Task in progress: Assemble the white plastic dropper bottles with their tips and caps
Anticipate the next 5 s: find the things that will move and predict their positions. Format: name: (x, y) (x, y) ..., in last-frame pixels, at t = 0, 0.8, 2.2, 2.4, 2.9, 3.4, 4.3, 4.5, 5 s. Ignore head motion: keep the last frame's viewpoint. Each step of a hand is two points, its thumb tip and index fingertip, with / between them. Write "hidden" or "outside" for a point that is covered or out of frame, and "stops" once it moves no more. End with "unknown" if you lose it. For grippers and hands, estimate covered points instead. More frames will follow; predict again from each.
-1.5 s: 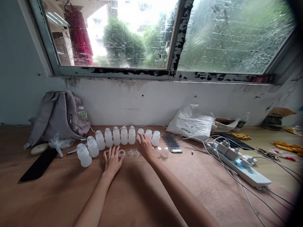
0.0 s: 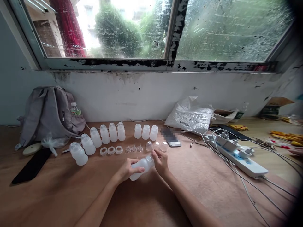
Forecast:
white plastic bottle: (139, 169) (142, 170) (135, 160) (136, 158) (139, 164) (134, 165) (137, 167) (136, 169) (129, 151)
clear plastic dome cap: (150, 160) (154, 159) (165, 153) stops
white screw collar ring: (147, 163) (150, 162) (142, 156) (143, 153) (147, 158) (141, 152) (146, 157) (148, 152) (142, 164)
clear silicone nipple tip: hidden hidden (146, 153) (146, 151) (146, 150) (145, 148) (149, 152) (151, 149) (143, 161)
left hand: (145, 169)/(144, 169) (146, 173)/(147, 172) (135, 163)/(137, 152) (137, 163)/(135, 150) (143, 170)/(143, 159) (136, 163)/(140, 165) (141, 167)/(142, 168) (139, 165)/(142, 168) (130, 153)/(127, 145)
right hand: (153, 151)/(157, 160) (158, 151)/(160, 160) (162, 144)/(168, 144) (155, 146)/(154, 148) (144, 153)/(151, 160) (149, 150)/(149, 148) (153, 147)/(151, 150) (156, 145)/(154, 148) (142, 158)/(142, 160)

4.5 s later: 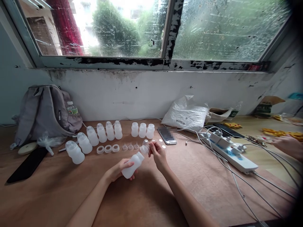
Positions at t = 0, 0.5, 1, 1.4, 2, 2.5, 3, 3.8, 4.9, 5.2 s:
white plastic bottle: (132, 166) (125, 149) (124, 146) (127, 130) stops
white screw collar ring: (144, 150) (138, 161) (137, 161) (137, 161) (137, 161) (136, 161) (128, 158) (124, 158) (115, 156) (115, 156)
clear silicone nipple tip: (147, 147) (139, 158) (137, 159) (137, 159) (137, 159) (137, 159) (130, 157) (136, 156) (137, 153) (137, 153)
left hand: (135, 162)/(137, 166) (126, 151)/(123, 143) (127, 152)/(121, 142) (117, 148)/(117, 144) (116, 149)/(120, 145) (119, 151)/(124, 149) (129, 161)/(131, 152) (126, 161)/(126, 154) (116, 158)/(115, 152) (117, 155)/(115, 149)
right hand: (151, 143)/(150, 146) (138, 155)/(138, 158) (131, 139)/(130, 139) (128, 126)/(128, 126) (127, 126)/(127, 126) (133, 154)/(138, 151) (131, 155)/(131, 157) (137, 155)/(136, 152) (140, 153)/(138, 151) (140, 153)/(138, 151)

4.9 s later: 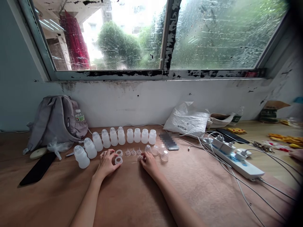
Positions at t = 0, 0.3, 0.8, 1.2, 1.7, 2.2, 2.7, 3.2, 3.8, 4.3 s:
white plastic bottle: (121, 136) (121, 136) (121, 136) (124, 141) (132, 160) (140, 166) (137, 174) (130, 163) (137, 164) (143, 173)
clear plastic dome cap: (121, 129) (121, 129) (120, 129) (123, 136) (132, 152) (148, 155) (160, 146) (158, 153) stops
white screw collar ring: (121, 132) (121, 132) (124, 139) (127, 145) (132, 155) (145, 159) (145, 162) (134, 152) (142, 156) (145, 164)
clear silicone nipple tip: hidden hidden hidden hidden hidden hidden (147, 157) (135, 146) (144, 152) (144, 154)
left hand: (120, 163)/(118, 156) (120, 159)/(119, 154) (124, 131)/(122, 126) (127, 141)/(126, 136) (132, 157)/(125, 147) (144, 171)/(143, 159) (138, 168)/(144, 170) (131, 158)/(137, 159) (143, 171)/(140, 159) (146, 178)/(145, 167)
right hand: (142, 158)/(141, 157) (142, 158)/(141, 156) (145, 156)/(143, 154) (143, 157)/(142, 155) (146, 154)/(144, 154) (147, 155)/(145, 148) (157, 147)/(157, 140) (157, 152)/(157, 148) (148, 153)/(147, 148) (142, 159)/(141, 157)

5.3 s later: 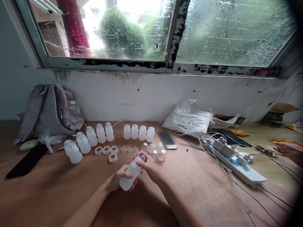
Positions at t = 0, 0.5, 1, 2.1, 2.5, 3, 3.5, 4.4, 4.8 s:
white plastic bottle: (130, 177) (130, 175) (130, 173) (121, 146) (119, 138) (118, 137) (119, 133) stops
white screw collar ring: (138, 163) (139, 161) (141, 160) (145, 151) (145, 152) (141, 156) (137, 169) (133, 174) (132, 162)
clear silicone nipple tip: (142, 158) (143, 157) (144, 155) (148, 148) (148, 150) (145, 153) (138, 164) (134, 170) (135, 161)
left hand: (132, 176)/(141, 171) (129, 172)/(141, 172) (129, 160)/(141, 168) (123, 151)/(121, 139) (121, 140)/(120, 130) (120, 139)/(121, 131) (121, 134)/(123, 129) (122, 133)/(124, 122) (132, 168)/(132, 155)
right hand: (137, 162)/(138, 158) (145, 153)/(145, 155) (147, 152)/(144, 150) (152, 148)/(150, 145) (152, 149)/(150, 146) (148, 151)/(146, 149) (137, 162)/(135, 162) (133, 176)/(132, 168) (134, 163)/(134, 161)

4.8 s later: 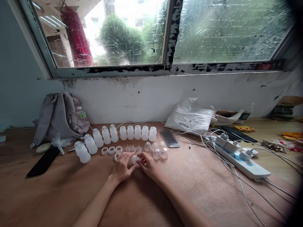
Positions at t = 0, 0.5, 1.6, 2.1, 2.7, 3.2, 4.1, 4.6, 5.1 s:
white screw collar ring: (135, 160) (132, 162) (126, 160) (107, 158) (110, 158) stops
left hand: (136, 165)/(135, 153) (131, 166)/(134, 157) (127, 164)/(128, 155) (109, 159)/(109, 154) (111, 160)/(110, 154) (111, 157)/(110, 153) (114, 159)/(112, 156) (112, 141)/(112, 136) (118, 133)/(116, 128)
right hand: (138, 160)/(137, 159) (137, 163)/(135, 160) (143, 162)/(138, 157) (135, 158)/(133, 155) (132, 154)/(133, 151) (134, 154)/(134, 151) (141, 154)/(140, 153) (141, 153)/(140, 149) (142, 151)/(139, 147)

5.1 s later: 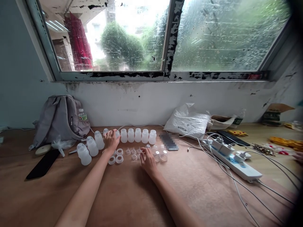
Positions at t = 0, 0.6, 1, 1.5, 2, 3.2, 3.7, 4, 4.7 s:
white plastic bottle: (116, 136) (133, 159) (139, 167) (139, 174) (136, 173) (132, 178) (127, 172) (128, 172) (138, 165)
clear plastic dome cap: (116, 132) (134, 154) (140, 152) (144, 153) (144, 152) (153, 148) (146, 155) (148, 156) hidden
left hand: (119, 135)/(118, 131) (139, 160)/(131, 150) (145, 169)/(143, 156) (143, 172)/(147, 169) (138, 167)/(145, 168) (133, 178)/(141, 177) (128, 171)/(136, 171) (130, 171)/(137, 170) (141, 169)/(139, 159)
right hand: (143, 154)/(140, 150) (147, 151)/(144, 148) (141, 151)/(137, 149) (143, 147)/(142, 149) (145, 145)/(143, 147) (159, 142)/(156, 142) (143, 152)/(145, 151) (146, 154)/(146, 153) (134, 155)/(134, 150)

